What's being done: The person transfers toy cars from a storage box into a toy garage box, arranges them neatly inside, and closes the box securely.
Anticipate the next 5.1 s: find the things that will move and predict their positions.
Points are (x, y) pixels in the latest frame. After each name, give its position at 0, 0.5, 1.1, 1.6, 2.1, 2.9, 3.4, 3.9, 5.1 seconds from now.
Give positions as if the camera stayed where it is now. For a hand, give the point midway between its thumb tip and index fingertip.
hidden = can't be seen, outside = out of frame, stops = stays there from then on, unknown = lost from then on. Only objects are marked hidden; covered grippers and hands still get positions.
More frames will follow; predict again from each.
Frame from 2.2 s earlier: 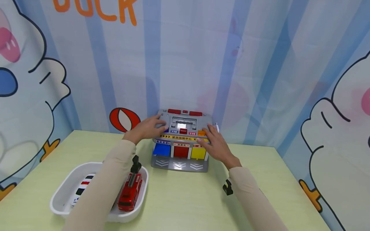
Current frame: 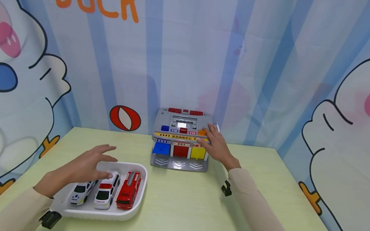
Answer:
white toy police car: (83, 190) (83, 190) (83, 190) (83, 190) (86, 189) (86, 189) (88, 188) (89, 180) (145, 172)
left hand: (121, 166) (108, 179) (102, 189) (101, 192) (98, 194) (98, 196) (101, 196) (102, 188) (152, 180)

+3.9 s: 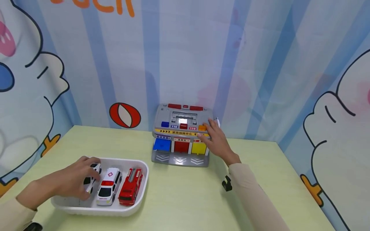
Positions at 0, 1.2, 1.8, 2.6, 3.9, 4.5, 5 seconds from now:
white toy police car: (91, 178) (146, 169) (170, 173) (168, 170) (163, 163) (163, 158) (163, 155)
left hand: (104, 186) (153, 177) (175, 181) (172, 175) (169, 170) (168, 165) (168, 163)

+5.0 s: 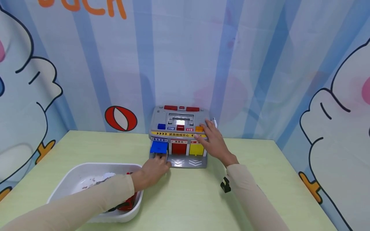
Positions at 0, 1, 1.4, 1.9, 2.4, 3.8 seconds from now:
left hand: (166, 165) (166, 161) (163, 164) (165, 169) (165, 176) (165, 170)

